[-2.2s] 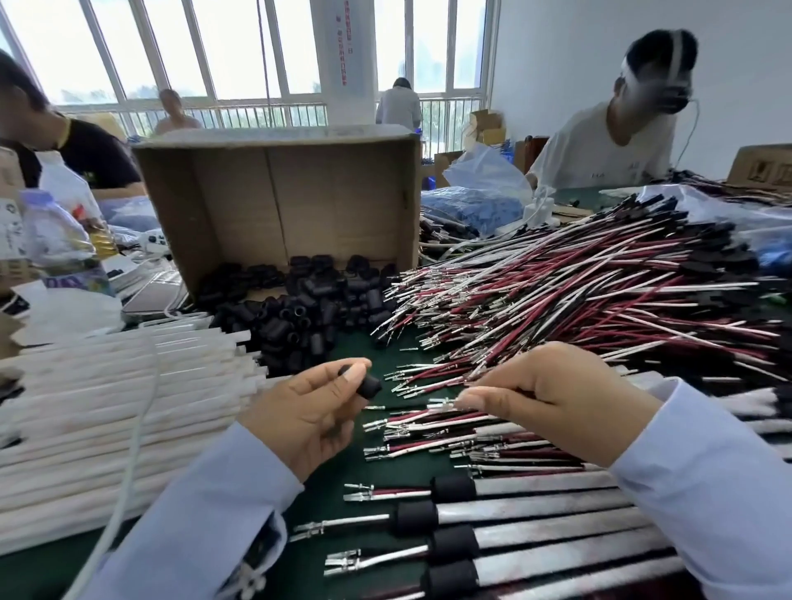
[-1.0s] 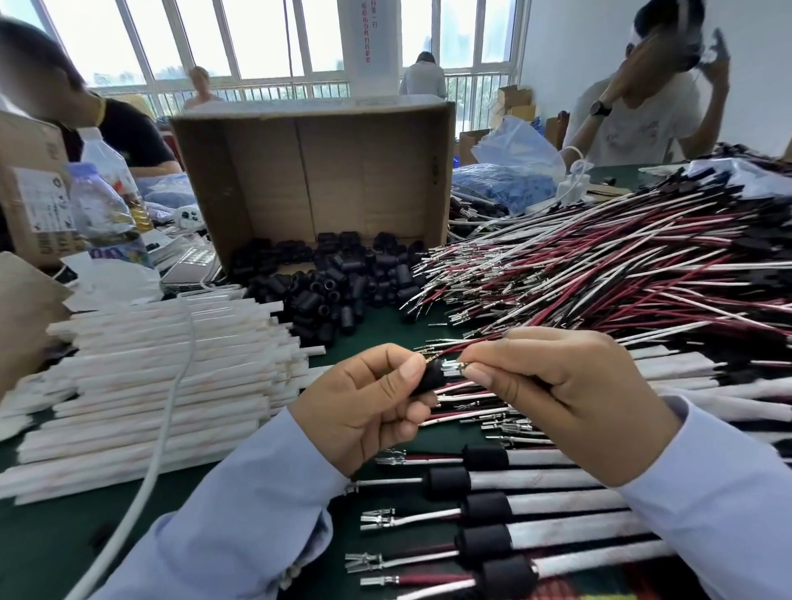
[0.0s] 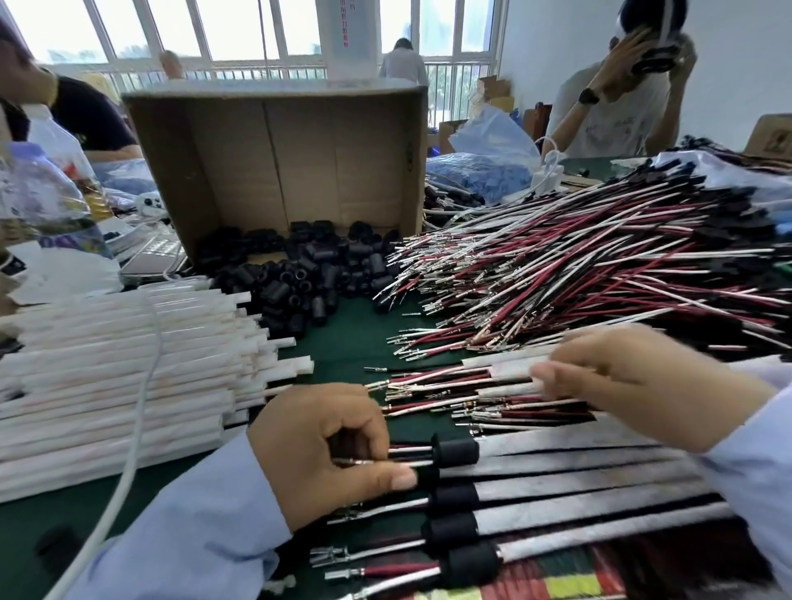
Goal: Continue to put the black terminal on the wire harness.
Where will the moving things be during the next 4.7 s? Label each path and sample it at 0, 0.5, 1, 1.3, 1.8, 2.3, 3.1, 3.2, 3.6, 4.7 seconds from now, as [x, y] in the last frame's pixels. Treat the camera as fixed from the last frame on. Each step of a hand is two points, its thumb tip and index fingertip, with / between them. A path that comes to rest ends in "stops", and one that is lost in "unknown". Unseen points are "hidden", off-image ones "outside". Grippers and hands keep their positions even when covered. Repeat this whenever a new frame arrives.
black cylindrical terminal cap: [455, 452] [459, 465] [458, 487] [442, 454] stops
white-sleeved wire harness: [544, 439] [547, 459] [537, 478] [510, 433] [513, 442] stops
black cylindrical terminal cap: hidden hidden hidden hidden hidden [342, 296] [390, 309] [390, 308] [401, 312] [397, 309]
white-sleeved wire harness: hidden hidden hidden [455, 376] [460, 334] [413, 338] [445, 309] [444, 310] [450, 319] [454, 330]
left hand: [423, 474]/[380, 461] [453, 565]/[456, 439] outside/[469, 479] [435, 522]/[437, 442] [344, 291]/[341, 284] [350, 297]/[345, 277] [373, 301]/[399, 296] [373, 302]/[401, 298] [379, 307]/[399, 302] [388, 313]/[394, 295]
right hand: [533, 369]/[560, 407] [539, 436]/[562, 419] [500, 392]/[498, 386] [439, 369]/[446, 375] [456, 322]/[455, 338] [417, 325]/[401, 331] [456, 305]/[435, 290] [455, 306]/[436, 291] [464, 309]/[438, 306] [463, 327]/[420, 296]

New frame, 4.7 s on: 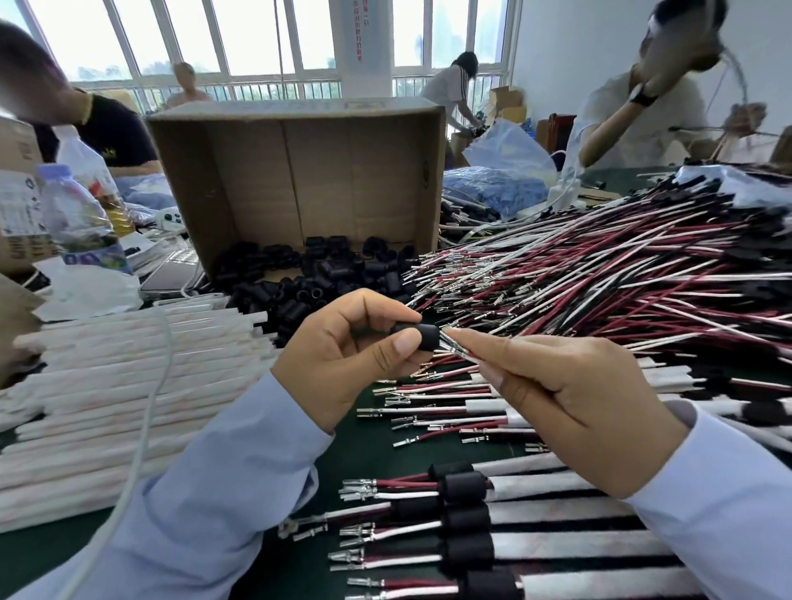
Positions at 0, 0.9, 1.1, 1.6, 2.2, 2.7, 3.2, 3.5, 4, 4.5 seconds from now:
black cylindrical terminal cap: [418, 336] [431, 383] [440, 391] [468, 429] [502, 477] [519, 528] stops
white-sleeved wire harness: [476, 359] [504, 412] [502, 408] [479, 414] [599, 494] [602, 538] stops
white-sleeved wire harness: hidden hidden hidden hidden hidden [565, 459] [547, 364] [476, 372] [481, 381] [467, 355]
left hand: [411, 344]/[415, 324] [446, 408]/[444, 376] [451, 414]/[447, 378] [502, 428]/[473, 408] [442, 473]/[411, 469] [417, 365]/[402, 368] [397, 338]/[394, 346] [421, 312]/[397, 271] [390, 336]/[379, 304] [395, 320]/[393, 305]
right hand: [489, 361]/[443, 327] [448, 416]/[482, 423] [449, 404]/[477, 401] [455, 440]/[454, 404] [494, 431]/[526, 438] [562, 462]/[560, 438] [551, 367]/[567, 374] [473, 371]/[461, 374] [480, 381]/[474, 387] [465, 351]/[486, 375]

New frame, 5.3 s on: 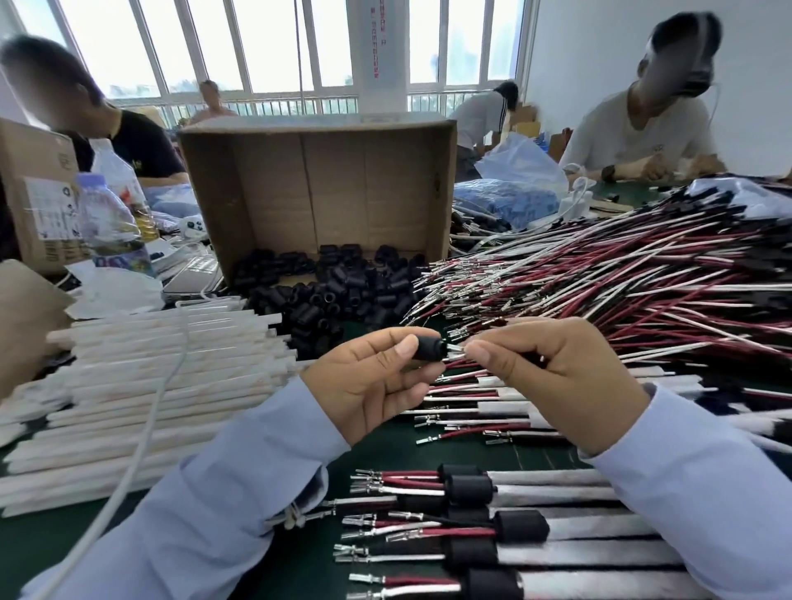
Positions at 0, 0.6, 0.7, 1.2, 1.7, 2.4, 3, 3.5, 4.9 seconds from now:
black cylindrical terminal cap: [427, 349] [418, 347] [415, 352] [425, 372] [418, 373] [415, 381] [430, 377] [453, 401] [392, 358]
white-sleeved wire harness: [465, 351] [458, 337] [451, 341] [450, 362] [439, 362] [445, 382] [463, 387] [487, 416] [452, 386]
left hand: [415, 346]/[444, 342] [410, 334]/[424, 343] [420, 344]/[409, 342] [454, 389]/[438, 371] [452, 381]/[434, 372] [453, 392]/[434, 368] [461, 387]/[463, 373] [486, 423]/[483, 393] [407, 364]/[416, 362]
right hand: [472, 342]/[456, 340] [475, 331]/[446, 327] [466, 336]/[435, 323] [457, 348]/[444, 359] [452, 350]/[427, 340] [449, 377]/[453, 391] [457, 344]/[437, 389] [448, 342]/[416, 416] [456, 380]/[474, 417]

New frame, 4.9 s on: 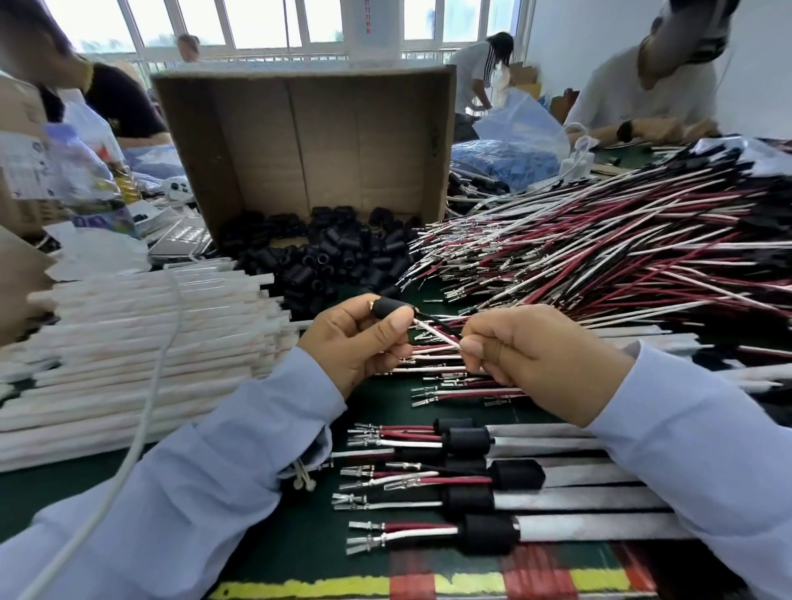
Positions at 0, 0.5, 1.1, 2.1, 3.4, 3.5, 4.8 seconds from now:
black cylindrical terminal cap: [391, 309] [387, 301] [454, 331] [465, 392] stops
white-sleeved wire harness: [452, 340] [445, 329] [495, 334] [551, 403] stops
black cylindrical terminal cap: hidden hidden hidden hidden [419, 308] [418, 306] [476, 323]
white-sleeved wire harness: hidden hidden hidden [468, 321] [460, 300] [459, 301] [510, 331]
handful of black terminal caps: hidden hidden hidden hidden [372, 340] [372, 337] [393, 308]
left hand: [405, 319]/[414, 318] [424, 304]/[424, 328] [418, 314]/[423, 302] [400, 317]/[374, 284] [399, 311]/[426, 301] [399, 312]/[426, 299] [451, 316]/[441, 318]
right hand: [456, 336]/[474, 371] [447, 326]/[459, 345] [446, 344]/[453, 336] [467, 314]/[474, 326] [472, 303]/[454, 283] [470, 300]/[450, 285] [432, 350]/[475, 351]

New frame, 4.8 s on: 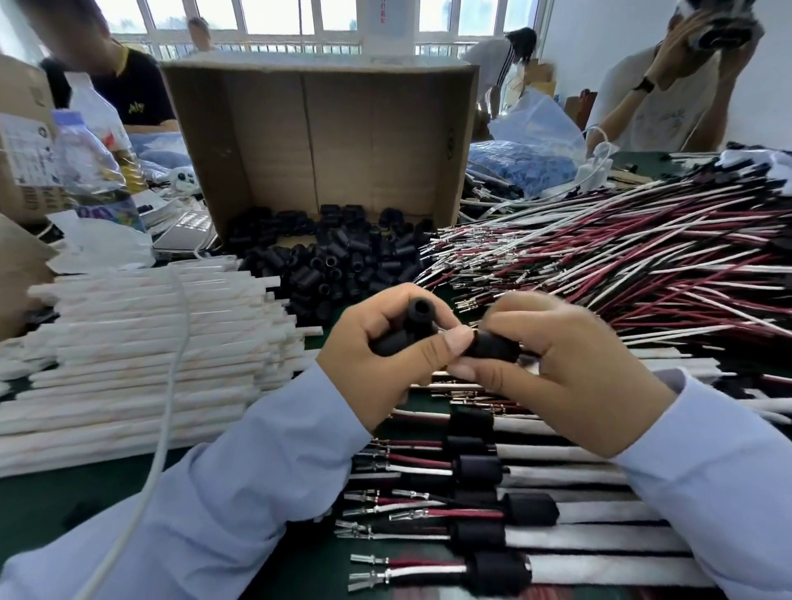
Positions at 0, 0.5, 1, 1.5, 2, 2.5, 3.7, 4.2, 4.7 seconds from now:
black cylindrical terminal cap: [493, 346] [496, 374] [497, 411] [502, 440] stops
white-sleeved wire harness: [530, 358] [535, 382] [545, 419] [588, 460] stops
handful of black terminal caps: [406, 328] [423, 350] [361, 350] [356, 359] [364, 353] [361, 373] [361, 384] [405, 368] [419, 376]
black cylindrical terminal cap: hidden hidden hidden hidden [421, 348] [407, 341] [413, 349] [459, 387] [473, 410]
white-sleeved wire harness: hidden hidden hidden [566, 414] [526, 364] [469, 341] [456, 361] [500, 402] [508, 418]
left hand: [468, 340]/[457, 340] [482, 357]/[454, 370] [413, 376]/[390, 367] [403, 361]/[420, 370] [424, 361]/[451, 351] [405, 328]/[429, 337] [405, 325]/[417, 360] [469, 386]/[450, 374] [499, 386]/[450, 402]
right hand: [447, 376]/[489, 374] [447, 392]/[504, 403] [491, 404]/[496, 401] [545, 421]/[559, 392] [524, 353]/[532, 367] [491, 348]/[464, 331] [474, 351]/[443, 335] [439, 415]/[435, 352] [432, 441]/[444, 381]

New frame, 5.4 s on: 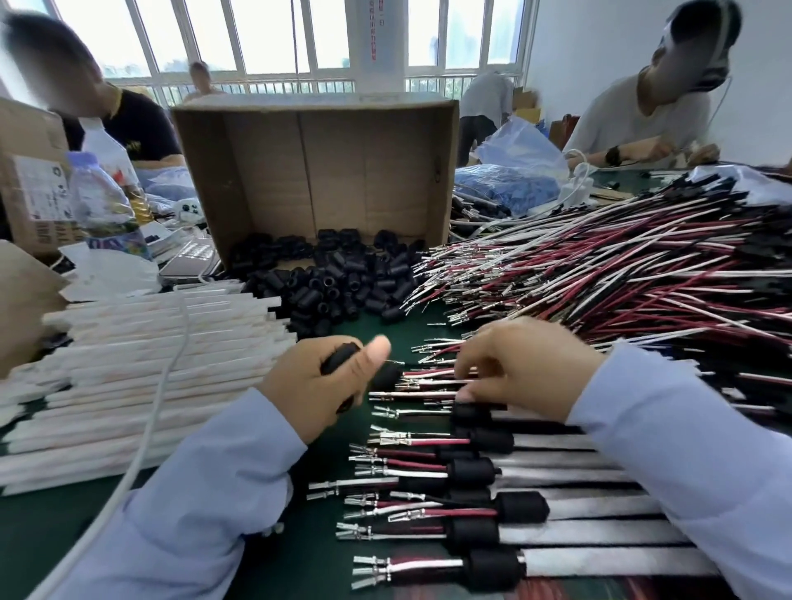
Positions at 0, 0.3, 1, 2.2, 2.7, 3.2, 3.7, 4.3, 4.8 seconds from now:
handful of black terminal caps: [340, 365] [344, 384] [370, 384] [355, 397] [364, 400] [363, 408] hidden hidden hidden
black cylindrical terminal cap: hidden hidden [388, 341] [391, 351] [399, 354] [403, 358] [414, 385] [458, 403] [455, 410]
white-sleeved wire harness: hidden [442, 395] [457, 342] [438, 354] [436, 365] [431, 360] [483, 390] [426, 400] [413, 395]
left hand: [398, 335]/[358, 394] [359, 322]/[360, 369] [387, 359]/[406, 345] [385, 331]/[405, 363] [387, 339]/[412, 355] [387, 345]/[418, 357] [450, 384]/[427, 377] [478, 411]/[462, 402] [452, 398]/[444, 385]
right hand: [450, 380]/[453, 372] [439, 391]/[452, 385] [457, 344]/[442, 341] [452, 354]/[426, 340] [444, 361]/[435, 373] [435, 356]/[421, 364] [436, 391]/[412, 327] [437, 432]/[409, 372] [418, 419]/[440, 400]

